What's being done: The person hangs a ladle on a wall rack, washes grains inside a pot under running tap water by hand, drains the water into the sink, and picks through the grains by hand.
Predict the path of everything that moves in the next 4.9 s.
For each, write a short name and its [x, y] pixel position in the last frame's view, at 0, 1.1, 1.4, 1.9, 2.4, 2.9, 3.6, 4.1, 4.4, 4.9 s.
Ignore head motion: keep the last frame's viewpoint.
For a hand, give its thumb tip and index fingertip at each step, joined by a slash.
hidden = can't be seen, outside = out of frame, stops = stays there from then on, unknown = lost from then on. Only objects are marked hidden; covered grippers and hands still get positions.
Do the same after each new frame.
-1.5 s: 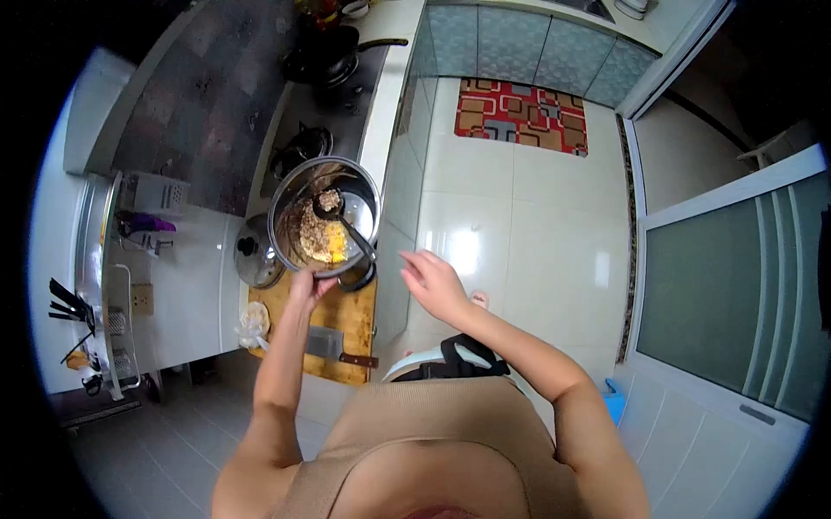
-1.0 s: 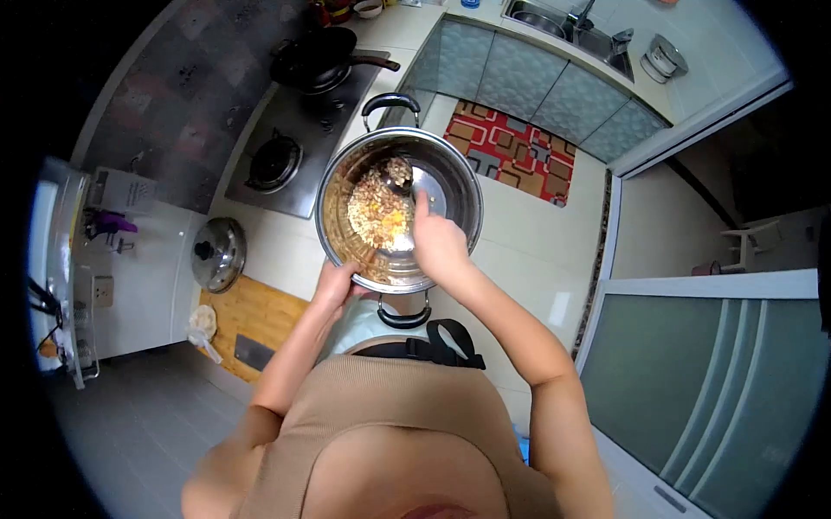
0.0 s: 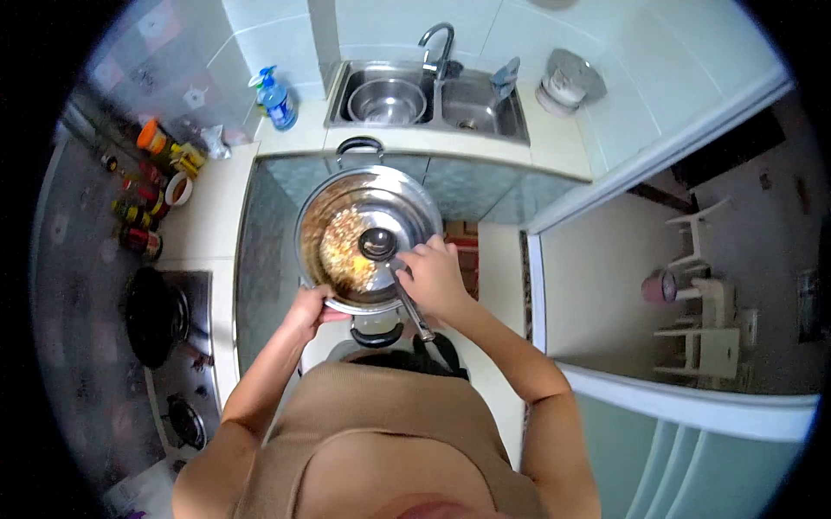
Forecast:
steel pot with black handles: [369, 240] [409, 82] [412, 77] [418, 80] [421, 82] [422, 80] [425, 80] [423, 76] [418, 82] [406, 89]
black ladle with metal handle: [399, 283] [403, 136] [408, 135] [401, 137] [402, 138] [401, 135] [405, 135] [399, 130] [397, 136] [385, 141]
left hand: [332, 290]/[338, 290] [391, 94]/[390, 100] [402, 86]/[401, 94] [407, 70]/[412, 70] [425, 90]/[432, 91] [429, 84]/[427, 85] [418, 82]/[420, 80] [426, 65]/[430, 71] [424, 59]/[421, 60] [422, 61]/[418, 63]
right hand: [406, 275]/[406, 261] [410, 47]/[412, 55] [443, 82]/[448, 87] [449, 90]/[449, 96] [452, 96]/[452, 98] [451, 93]/[451, 96] [455, 93]/[454, 96] [452, 88]/[452, 92] [447, 96]/[446, 101] [436, 102]/[434, 105]

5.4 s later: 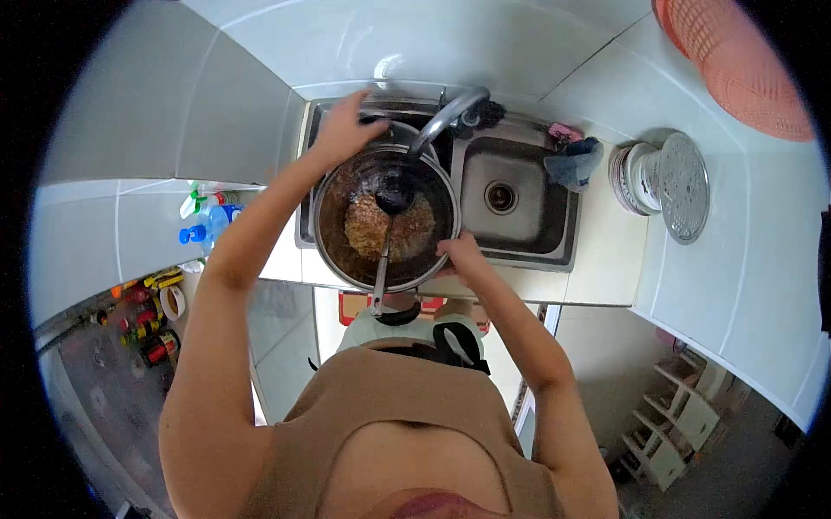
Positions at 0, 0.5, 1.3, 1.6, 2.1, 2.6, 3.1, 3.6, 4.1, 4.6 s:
steel pot with black handles: [386, 218] [382, 229] [376, 241] [380, 227] [382, 226] [381, 227] [385, 223] [410, 213] [412, 199] [407, 195]
black ladle with metal handle: [388, 236] [400, 242] [397, 206] [386, 183] hidden hidden hidden hidden hidden hidden
left hand: [380, 122]/[366, 91] [338, 264]/[340, 250] [347, 287]/[346, 294] [346, 275]/[350, 278] [350, 262]/[356, 267] [352, 264]/[358, 268] [354, 271]/[356, 277] [376, 260]/[380, 259] [372, 248]/[375, 237] [363, 241]/[363, 227]
right hand: [438, 247]/[442, 231] [449, 221]/[444, 181] [387, 224]/[384, 229] [347, 219]/[365, 221] unknown

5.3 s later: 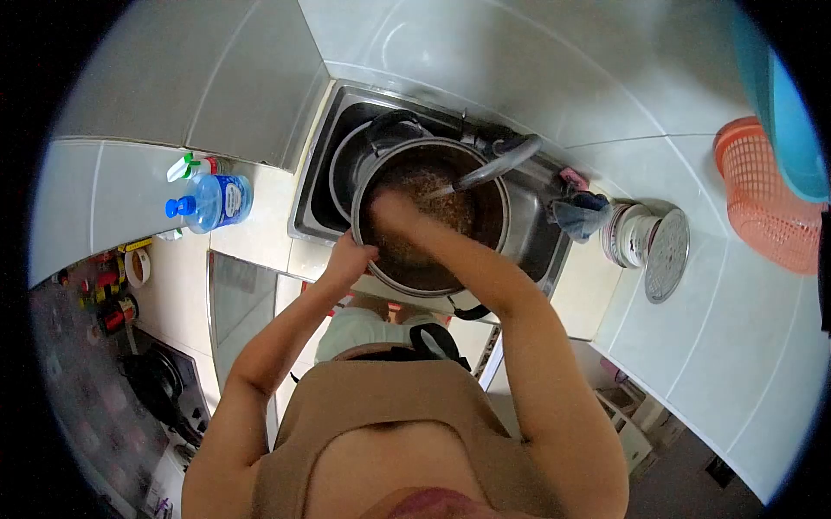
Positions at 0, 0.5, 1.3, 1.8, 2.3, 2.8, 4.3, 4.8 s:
steel pot with black handles: [430, 217] [424, 216] [434, 211] [432, 213] [413, 214] [395, 234] [491, 292] [500, 298]
left hand: [374, 252]/[374, 235] [369, 253]/[370, 235] [380, 248]/[380, 234] [375, 247]/[375, 231] [364, 247]/[361, 238] [339, 267]/[342, 259] [466, 348]/[471, 343] [483, 353]/[493, 349]
right hand: [384, 223]/[383, 214] [399, 202]/[396, 198] [392, 202]/[396, 192] [397, 217]/[395, 209] [462, 127]/[463, 125] [451, 148]/[458, 149] [514, 269]/[513, 264] [526, 247]/[504, 255]

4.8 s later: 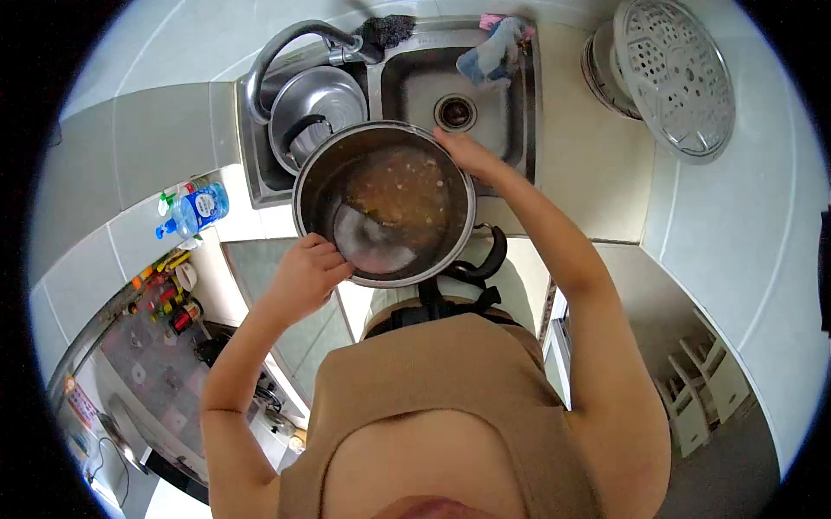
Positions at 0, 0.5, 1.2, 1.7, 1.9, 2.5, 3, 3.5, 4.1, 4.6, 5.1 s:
steel pot with black handles: [384, 204] [386, 206] [392, 202] [396, 197] [399, 195] [409, 187] [417, 179] [424, 173] [425, 171] [432, 164] [422, 172]
left hand: [336, 278]/[343, 271] [348, 285]/[354, 274] [364, 280]/[350, 270] [373, 277]/[356, 266] [376, 275]/[357, 263] [384, 268]/[368, 255] [396, 258]/[380, 243] [402, 250]/[386, 234] [403, 246]/[388, 228] [417, 234]/[399, 218] [398, 245]/[383, 229]
right hand: [435, 129]/[429, 149] [433, 133]/[433, 148] [452, 111]/[429, 128] [438, 101]/[416, 115] [437, 102]/[416, 118] [439, 103]/[423, 119] [445, 101]/[438, 116] [450, 101]/[440, 113] stops

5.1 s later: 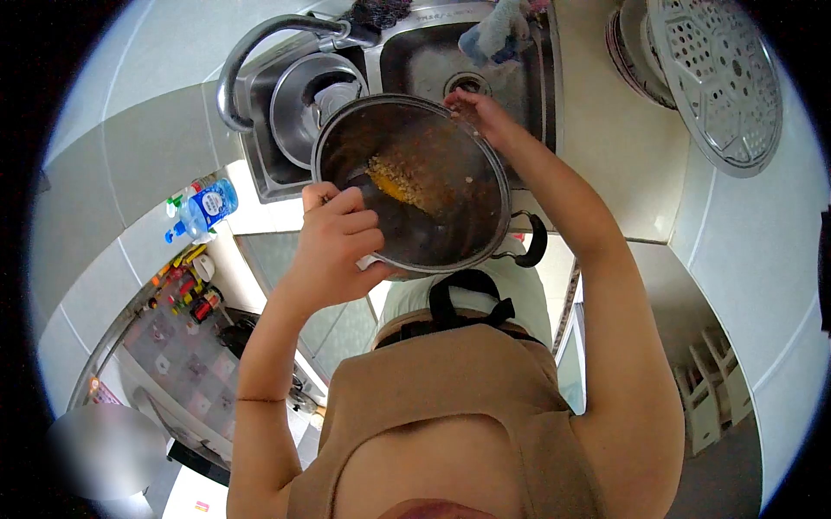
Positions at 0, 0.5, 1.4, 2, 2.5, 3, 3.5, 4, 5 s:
steel pot with black handles: [412, 183] [384, 207] [357, 228] [362, 227] [365, 228] [365, 225] [369, 221] [373, 212] [341, 228]
left hand: [388, 268]/[367, 255] [355, 289]/[336, 283] [351, 299]/[331, 295] [354, 301]/[334, 295] [354, 299]/[335, 295] [356, 299]/[337, 295] [359, 296]/[338, 292] [362, 292]/[341, 286] [346, 304]/[327, 298]
right hand: [456, 88]/[444, 101] [463, 90]/[446, 88] [382, 197]/[353, 181] [387, 189]/[374, 177] [395, 194]/[376, 188] [409, 190]/[405, 185] [411, 198]/[405, 182] [431, 136]/[407, 137] [395, 181]/[393, 174]

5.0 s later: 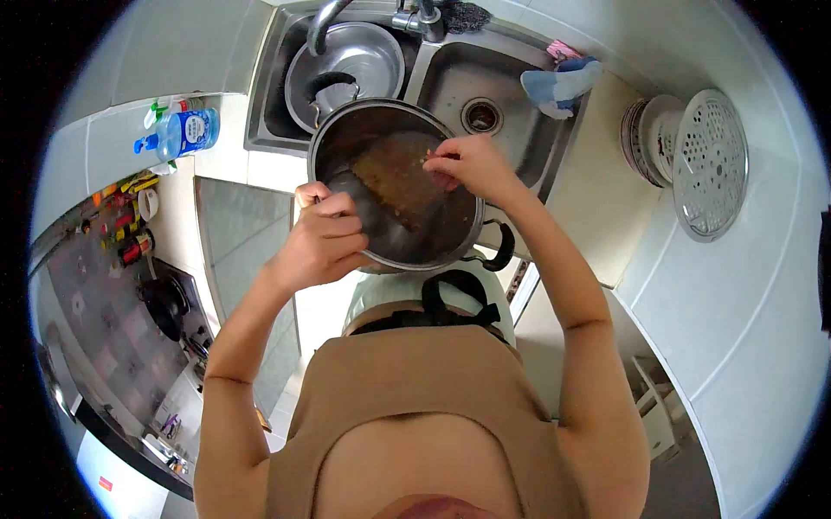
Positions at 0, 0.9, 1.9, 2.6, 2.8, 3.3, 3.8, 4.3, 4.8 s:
steel pot with black handles: [396, 184] [398, 186] [396, 187] [416, 178] [435, 169] [457, 151] [462, 143] [431, 158] [394, 183]
left hand: [369, 264]/[354, 251] [366, 261]/[353, 249] [365, 264]/[351, 252] [376, 253]/[364, 237] [403, 238]/[390, 219] [430, 211]/[417, 184] [439, 201]/[421, 170] [381, 223]/[377, 201] [341, 255]/[334, 242]
right hand: [436, 165]/[432, 159] [441, 149]/[429, 143] [468, 131]/[454, 135] [469, 111]/[451, 108] [465, 104]/[443, 103] [462, 97]/[443, 103] [462, 99]/[450, 105] [463, 100]/[447, 105] [477, 106]/[466, 98]

